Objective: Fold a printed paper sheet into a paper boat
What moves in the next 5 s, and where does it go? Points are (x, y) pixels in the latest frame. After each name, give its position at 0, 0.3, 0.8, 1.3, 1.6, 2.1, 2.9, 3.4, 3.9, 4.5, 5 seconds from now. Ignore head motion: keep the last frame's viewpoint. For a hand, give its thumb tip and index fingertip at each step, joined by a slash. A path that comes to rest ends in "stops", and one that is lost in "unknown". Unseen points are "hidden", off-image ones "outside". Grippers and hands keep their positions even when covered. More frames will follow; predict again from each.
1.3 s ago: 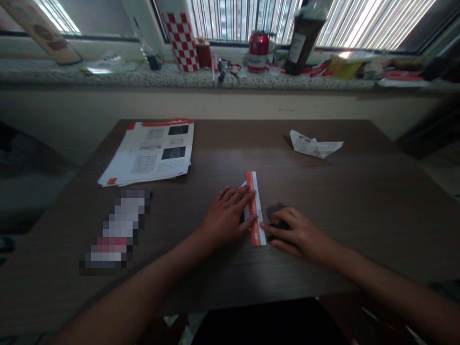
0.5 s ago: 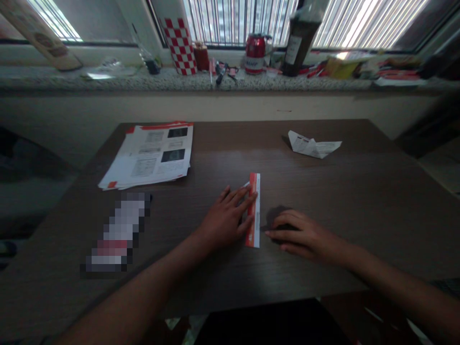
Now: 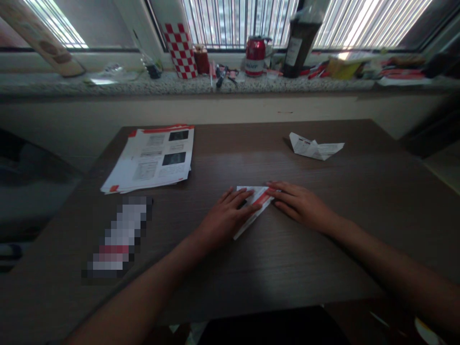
folded white printed paper with red stripe: (252, 203) (252, 198) (255, 196) (257, 194) (258, 194) (258, 195) (258, 199) (258, 194) (259, 189) (260, 189) (252, 196)
left hand: (247, 215)/(261, 206) (243, 212)/(259, 207) (248, 216)/(259, 207) (255, 233)/(263, 204) (256, 233)/(263, 205) (256, 226)/(261, 206) (252, 216)/(258, 208) (247, 207)/(252, 203) (246, 203)/(253, 200) (243, 202)/(254, 200) (237, 197)/(243, 195)
right hand: (278, 205)/(264, 194) (275, 207)/(264, 199) (273, 209)/(262, 198) (271, 225)/(262, 195) (281, 213)/(275, 185) (278, 207)/(270, 191) (275, 207)/(270, 204) (275, 215)/(268, 202) (263, 211)/(255, 200) (263, 210)/(253, 204) (268, 207)/(259, 204)

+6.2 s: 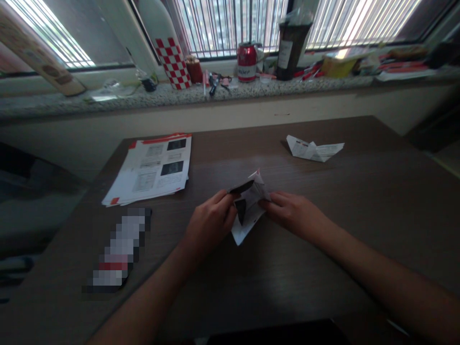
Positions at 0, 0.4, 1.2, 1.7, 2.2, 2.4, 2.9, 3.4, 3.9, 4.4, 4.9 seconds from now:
left hand: (233, 205)/(241, 200) (232, 207)/(242, 200) (233, 205)/(239, 198) (235, 208)/(245, 202) (233, 213)/(247, 206) (232, 216)/(248, 210) (240, 220)/(248, 213) (244, 222)/(258, 215) (244, 223)/(253, 220) stops
right hand: (267, 210)/(261, 209) (270, 208)/(262, 205) (271, 210)/(264, 205) (277, 201)/(269, 193) (280, 204)/(266, 201) (281, 208)/(266, 206) (281, 213)/(264, 210) (272, 217)/(259, 213) (271, 228)/(258, 216) (269, 229)/(254, 227) (270, 230)/(258, 228)

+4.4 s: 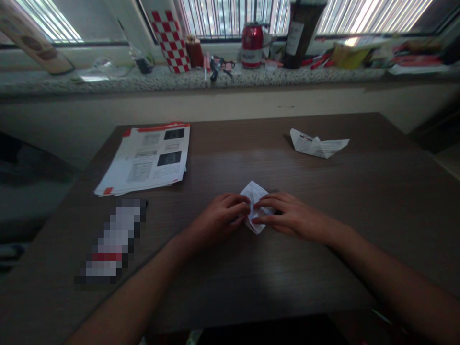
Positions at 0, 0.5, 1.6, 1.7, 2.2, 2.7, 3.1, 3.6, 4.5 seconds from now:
left hand: (243, 218)/(250, 216) (243, 220)/(251, 215) (245, 222)/(257, 216) (244, 223)/(257, 215) (242, 222)/(256, 210) (236, 207)/(246, 199) (231, 196)/(233, 191) (234, 196)/(231, 199) (233, 202)/(231, 204)
right hand: (269, 225)/(253, 222) (269, 225)/(257, 223) (276, 205)/(265, 198) (276, 204)/(265, 198) (278, 200)/(269, 195) (279, 200)/(272, 190) (278, 193)/(275, 192) (274, 199)/(275, 197) (276, 198)/(281, 204)

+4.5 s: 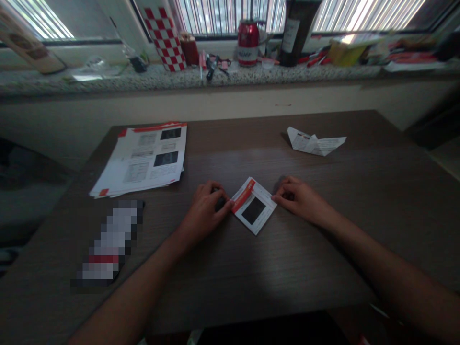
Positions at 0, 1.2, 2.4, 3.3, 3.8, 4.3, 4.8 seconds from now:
folded white printed paper with red stripe: (254, 205) (253, 208) (252, 211) (255, 212) (254, 211) (254, 215) (254, 216)
left hand: (231, 202)/(229, 203) (231, 203)/(232, 197) (239, 200)/(243, 194) (249, 218)/(253, 197) (242, 210)/(239, 192) (238, 200)/(240, 194) (239, 201)/(240, 200)
right hand: (273, 197)/(279, 203) (272, 201)/(262, 193) (261, 206)/(243, 195) (263, 202)/(254, 190) (265, 198)/(260, 194) (264, 201)/(264, 193) (265, 195)/(266, 200)

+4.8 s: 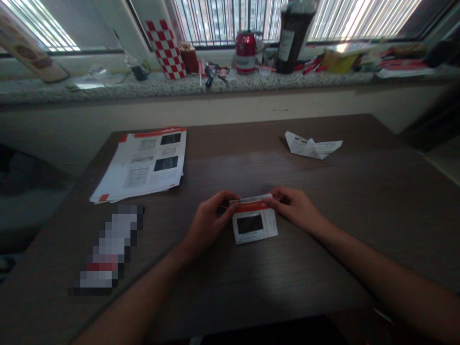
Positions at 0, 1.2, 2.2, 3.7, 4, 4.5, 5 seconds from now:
folded white printed paper with red stripe: (254, 219) (254, 214) (247, 218) (246, 222) (255, 205) (253, 203) (252, 202)
left hand: (238, 204)/(239, 203) (239, 203)/(237, 196) (234, 197)/(232, 204) (231, 197)/(232, 201) (240, 212)/(250, 204) (247, 234)/(258, 215) (247, 240)/(260, 217)
right hand: (264, 199)/(265, 204) (266, 196)/(268, 201) (263, 204)/(264, 207) (262, 206)/(262, 208) (268, 195)/(269, 196) (269, 198)/(265, 189) (270, 203)/(260, 199)

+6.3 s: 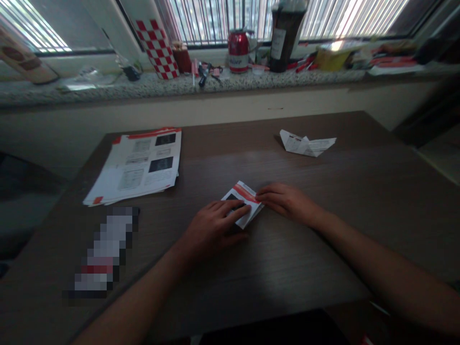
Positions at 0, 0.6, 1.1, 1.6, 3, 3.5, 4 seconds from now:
folded white printed paper with red stripe: (242, 204) (241, 206) (252, 213) (251, 226) (253, 232) (254, 229) (253, 219)
left hand: (244, 234)/(251, 209) (232, 206)/(235, 206) (236, 203)/(237, 192) (238, 211)/(247, 202) (241, 215)/(253, 208) (241, 211)/(247, 204) (233, 199)/(235, 203)
right hand: (264, 205)/(254, 201) (263, 207)/(257, 199) (262, 195)/(262, 201) (257, 205)/(261, 213) (255, 208)/(257, 215) (256, 206)/(252, 202) (261, 197)/(258, 193)

